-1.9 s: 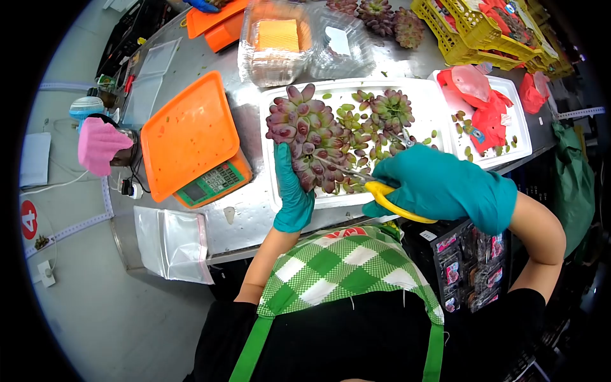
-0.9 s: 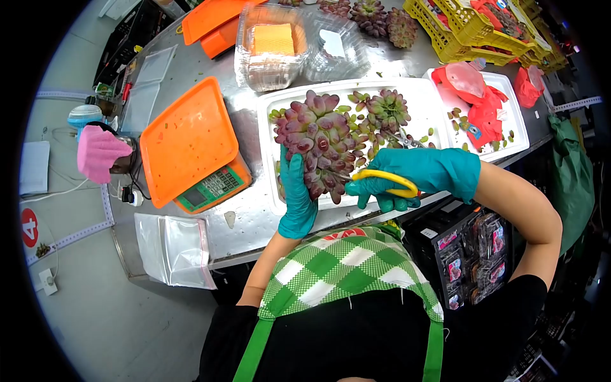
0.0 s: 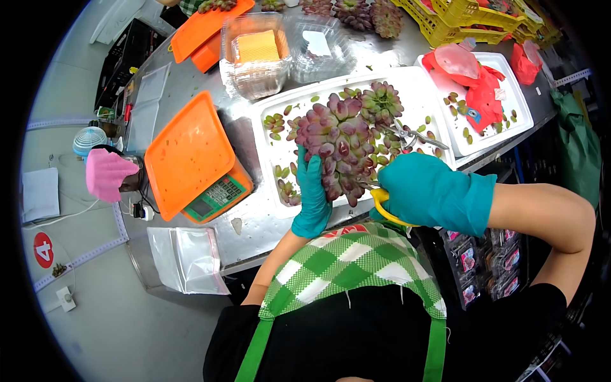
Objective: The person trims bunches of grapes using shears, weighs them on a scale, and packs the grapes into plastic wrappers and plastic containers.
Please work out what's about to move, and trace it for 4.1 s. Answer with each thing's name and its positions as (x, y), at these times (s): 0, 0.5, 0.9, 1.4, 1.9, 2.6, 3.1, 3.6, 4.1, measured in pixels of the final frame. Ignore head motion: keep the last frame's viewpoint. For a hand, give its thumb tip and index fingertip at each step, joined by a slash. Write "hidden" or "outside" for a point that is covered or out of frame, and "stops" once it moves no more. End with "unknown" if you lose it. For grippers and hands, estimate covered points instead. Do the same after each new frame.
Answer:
large purple-green succulent cluster: (336, 146) (330, 142) (332, 145) (313, 136) (318, 131) (309, 141) (312, 143) (312, 144) hidden
yellow-handled scissors: (378, 192) (366, 185) (367, 183) (355, 129) (342, 132) (363, 127) (356, 125) (351, 132) (379, 124)
left hand: (307, 156)/(312, 138) (307, 151)/(307, 135) (302, 151)/(312, 138) (282, 143)/(301, 125) (282, 139)/(304, 121) (269, 146)/(296, 127) (278, 151)/(295, 134) (275, 153)/(297, 133) unknown
right hand: (380, 202)/(398, 196) (365, 208)/(372, 198) (369, 195)/(386, 184) (336, 147)/(349, 107) (340, 136)/(343, 88) (382, 131)/(351, 92) (378, 112)/(354, 83) (365, 121)/(350, 100) (381, 137)/(376, 104)

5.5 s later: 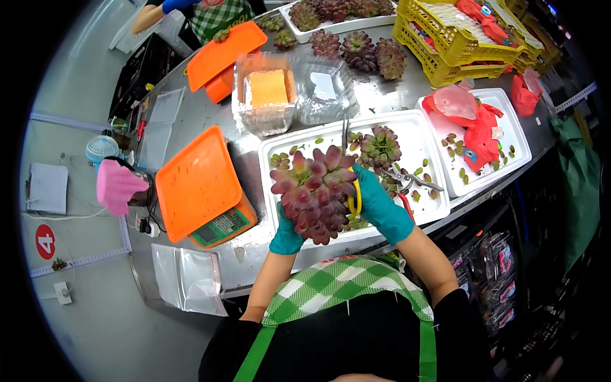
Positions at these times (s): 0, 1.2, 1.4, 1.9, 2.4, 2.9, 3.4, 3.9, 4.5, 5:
large purple-green succulent cluster: (314, 192) (310, 197) (314, 195) (307, 199) (289, 189) (305, 184) (294, 197) (283, 190) (286, 191) (288, 193)
yellow-handled scissors: (349, 174) (339, 213) (342, 212) (335, 193) (332, 189) (337, 179) (327, 177) (299, 201) (343, 197) (338, 206)
left hand: (286, 185)/(308, 173) (295, 215)/(290, 166) (297, 213)/(292, 166) (284, 210)/(290, 170) unknown
right hand: (344, 176)/(333, 160) (353, 234)/(354, 207) (352, 229)/(359, 210) (342, 219)/(342, 183) (321, 213)/(329, 165) (325, 197)/(339, 156) (326, 183)/(318, 171) (301, 218)/(303, 180) (361, 203)/(336, 177) (360, 197)/(350, 183)

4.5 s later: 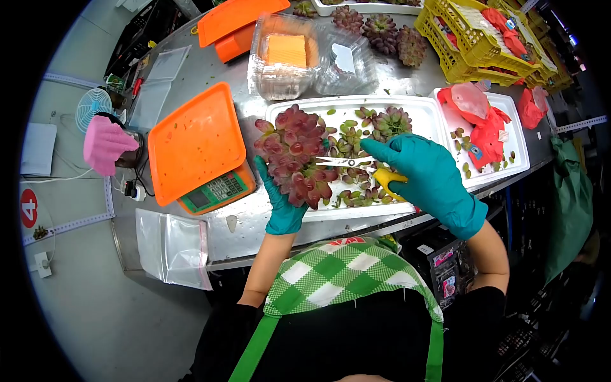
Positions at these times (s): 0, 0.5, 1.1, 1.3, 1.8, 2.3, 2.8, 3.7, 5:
large purple-green succulent cluster: (302, 156) (305, 157) (313, 160) (312, 161) (320, 149) (328, 136) (350, 130) (329, 146) (316, 154)
yellow-handled scissors: (372, 167) (367, 176) (366, 182) (368, 180) (397, 165) (368, 138) (386, 153) (372, 158) hidden
right hand: (388, 176)/(369, 144) (391, 169)/(382, 153) (387, 183)/(394, 169) (382, 188)/(392, 173) (404, 181)/(405, 167) (348, 146)/(356, 126) (378, 129)/(354, 118) (360, 146)/(345, 139) (378, 168)/(376, 156)

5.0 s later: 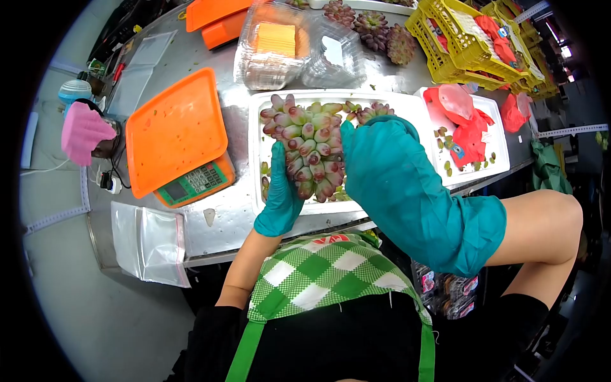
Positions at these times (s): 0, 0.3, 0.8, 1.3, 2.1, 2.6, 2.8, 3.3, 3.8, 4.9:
large purple-green succulent cluster: (305, 145) (309, 146) (310, 147) (311, 147) (313, 148) (314, 149) (314, 149) (313, 147) (311, 146) (335, 124)
right hand: (373, 161)/(372, 150) (377, 178)/(383, 167) (374, 177)/(374, 161) (381, 181)/(382, 167) (404, 145)/(410, 144) (401, 142)/(404, 139) (394, 144)/(396, 139) (386, 159)/(386, 153) (380, 175)/(378, 167) (363, 138)/(358, 115)

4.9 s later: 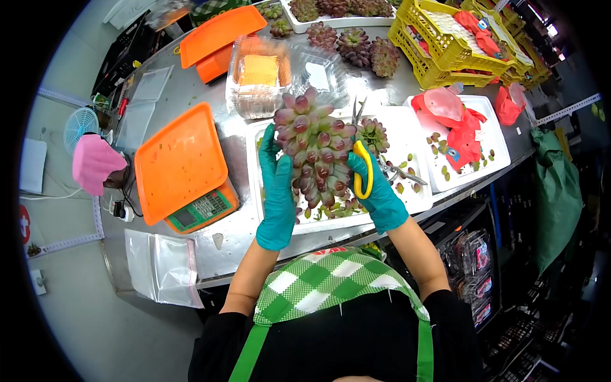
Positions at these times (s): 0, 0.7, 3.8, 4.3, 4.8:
large purple-green succulent cluster: (315, 146) (289, 175) hidden hidden (162, 164)
yellow-handled scissors: (359, 147) (346, 170) (325, 191) (325, 193) (336, 176)
right hand: (340, 155)/(337, 134) (318, 199)/(328, 139) (343, 184)/(313, 159) (333, 197)/(314, 175) (337, 184)/(333, 168)

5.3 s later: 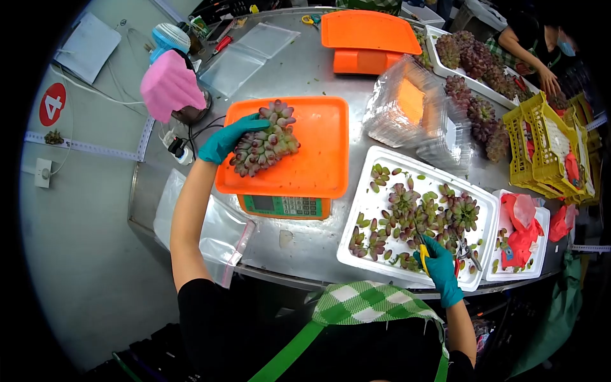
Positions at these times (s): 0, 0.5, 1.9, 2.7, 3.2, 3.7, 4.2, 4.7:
large purple-green succulent cluster: (265, 139) (264, 132) (264, 132) (271, 135) (286, 152) (290, 154) (289, 158) (278, 154)
yellow-handled scissors: (422, 246) (420, 247) (410, 236) (410, 236) (410, 236) (410, 236) hidden hidden
red-handled pruning shears: (464, 254) (464, 254) (461, 252) (356, 203) (342, 206) (331, 193) (335, 179) (323, 171)
left hand: (265, 123)/(276, 116) (220, 138)/(221, 127) (300, 257)/(302, 248) (270, 118)/(270, 109) (289, 155)/(277, 110) (306, 150)/(321, 114) (311, 152)/(322, 124) (295, 133)/(303, 116)
right hand: (419, 250)/(421, 238) (415, 253)/(431, 236) (449, 279)/(477, 260) (343, 228)/(344, 214) (340, 208)/(345, 199) (351, 198)/(359, 185) (372, 193)/(375, 173) (362, 183)/(364, 165)

